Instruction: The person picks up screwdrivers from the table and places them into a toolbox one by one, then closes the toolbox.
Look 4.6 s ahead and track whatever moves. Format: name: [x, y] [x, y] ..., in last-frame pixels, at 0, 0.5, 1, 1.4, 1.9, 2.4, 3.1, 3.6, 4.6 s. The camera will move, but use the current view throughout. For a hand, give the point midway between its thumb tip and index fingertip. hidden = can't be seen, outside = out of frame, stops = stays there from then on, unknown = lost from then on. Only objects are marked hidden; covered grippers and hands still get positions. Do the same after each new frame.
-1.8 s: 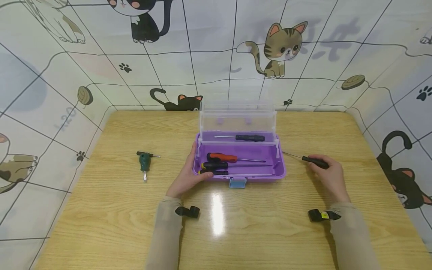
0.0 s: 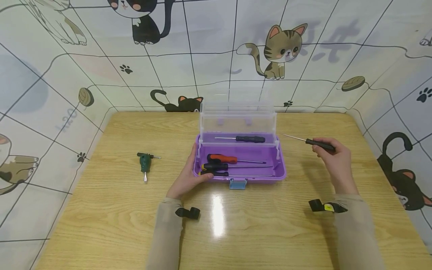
long black-handled screwdriver: [310, 142] [299, 138] [287, 135] [274, 133] [266, 130] [256, 129] [246, 130] [245, 135] [245, 135]
right hand: [317, 142] [306, 139] [293, 134] [281, 133] [273, 131] [262, 128] [251, 130] [251, 131] [261, 131]

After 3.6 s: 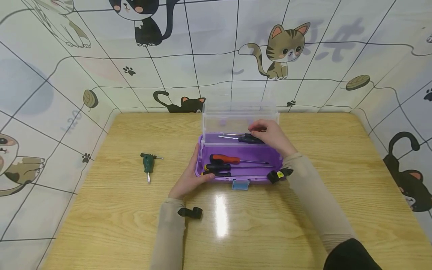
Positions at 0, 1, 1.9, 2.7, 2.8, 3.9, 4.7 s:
left hand: [208, 159] [208, 159] [199, 158] [175, 156] [171, 155] [143, 159] [149, 163]
right hand: [253, 131] [263, 132] [281, 135] [287, 150] [286, 152] [280, 159] [280, 159]

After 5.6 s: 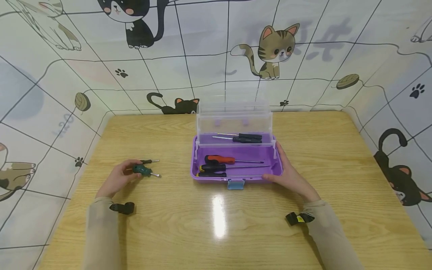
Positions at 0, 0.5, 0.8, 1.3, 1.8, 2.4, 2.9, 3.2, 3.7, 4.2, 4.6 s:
stubby green screwdriver: [145, 172] [147, 171] [150, 171] [154, 168] [156, 164] [160, 161] [162, 155] [162, 151] [169, 146] [175, 141] [184, 136]
left hand: [144, 169] [145, 171] [148, 172] [150, 169] [153, 166] [157, 162] [158, 156] [159, 152] [165, 147] [171, 142] [180, 137]

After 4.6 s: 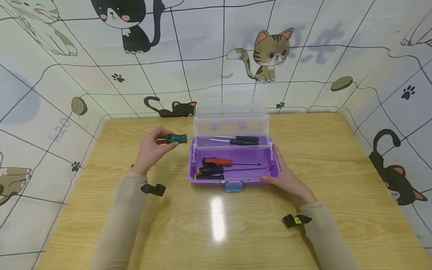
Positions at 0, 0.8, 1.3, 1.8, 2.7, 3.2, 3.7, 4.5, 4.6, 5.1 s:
stubby green screwdriver: [181, 139] [194, 130] [200, 121] [204, 113] [215, 114] [219, 114] stops
left hand: [178, 140] [190, 131] [196, 121] [200, 113] [213, 112] [214, 110] [202, 107] [192, 118] [190, 120] [182, 130]

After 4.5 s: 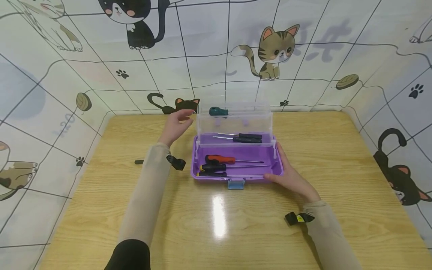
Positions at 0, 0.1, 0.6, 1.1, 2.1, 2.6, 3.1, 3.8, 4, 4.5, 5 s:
small black screwdriver: [140, 162] [140, 162] [140, 162] [140, 162] [140, 162] [140, 162] [140, 162] [150, 158] [150, 158] [146, 154] [146, 152]
left hand: [195, 115] [194, 118] [185, 127] [179, 132] [162, 139] [143, 147] [138, 156] [143, 163] [143, 163] [140, 160] [139, 158]

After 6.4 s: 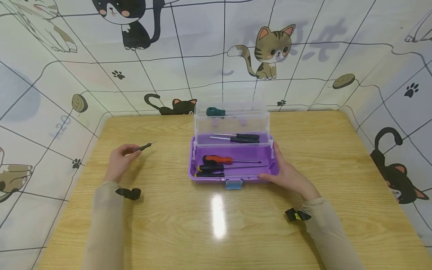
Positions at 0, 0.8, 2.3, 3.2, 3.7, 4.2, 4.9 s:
small black screwdriver: [145, 146] [155, 137] [164, 127] [174, 119] [181, 113] [184, 106] [198, 103]
left hand: [143, 149] [152, 140] [161, 129] [171, 121] [178, 114] [180, 107] [194, 103]

